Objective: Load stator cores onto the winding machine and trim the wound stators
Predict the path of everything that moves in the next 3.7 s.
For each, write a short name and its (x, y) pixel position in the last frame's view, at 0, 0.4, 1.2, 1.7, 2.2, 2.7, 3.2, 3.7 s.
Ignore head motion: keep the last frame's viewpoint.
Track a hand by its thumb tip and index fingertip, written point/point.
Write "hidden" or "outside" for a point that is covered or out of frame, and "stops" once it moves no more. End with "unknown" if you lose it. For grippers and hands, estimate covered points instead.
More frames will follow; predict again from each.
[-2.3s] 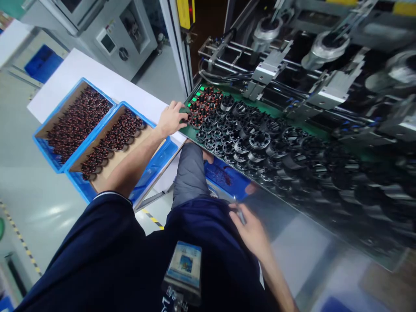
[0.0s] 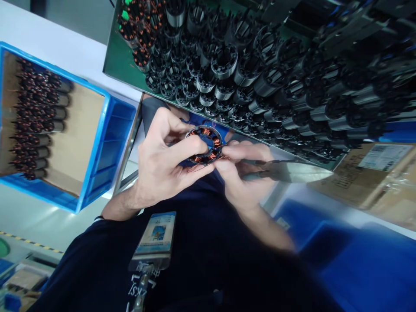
copper-wound stator: (204, 144) (202, 143) (194, 129) (200, 135) (198, 129) (197, 137) (162, 125) (50, 148)
wire cutting pliers: (283, 172) (265, 148) (243, 133) (272, 135) (223, 164) (212, 161) (213, 147) (206, 150)
left hand: (221, 161)/(205, 153) (215, 159)/(201, 144) (212, 142)/(201, 130) (196, 152)/(206, 150) (200, 138)/(206, 145) (203, 149)/(204, 146) (168, 131)/(172, 129) (57, 146)/(55, 145)
right hand: (213, 159)/(214, 153) (213, 156)/(212, 155) (210, 151)/(213, 154) (241, 158)/(240, 163) (209, 167)/(200, 161) (201, 166)/(192, 153) (205, 151)/(197, 150) (198, 156)/(198, 156)

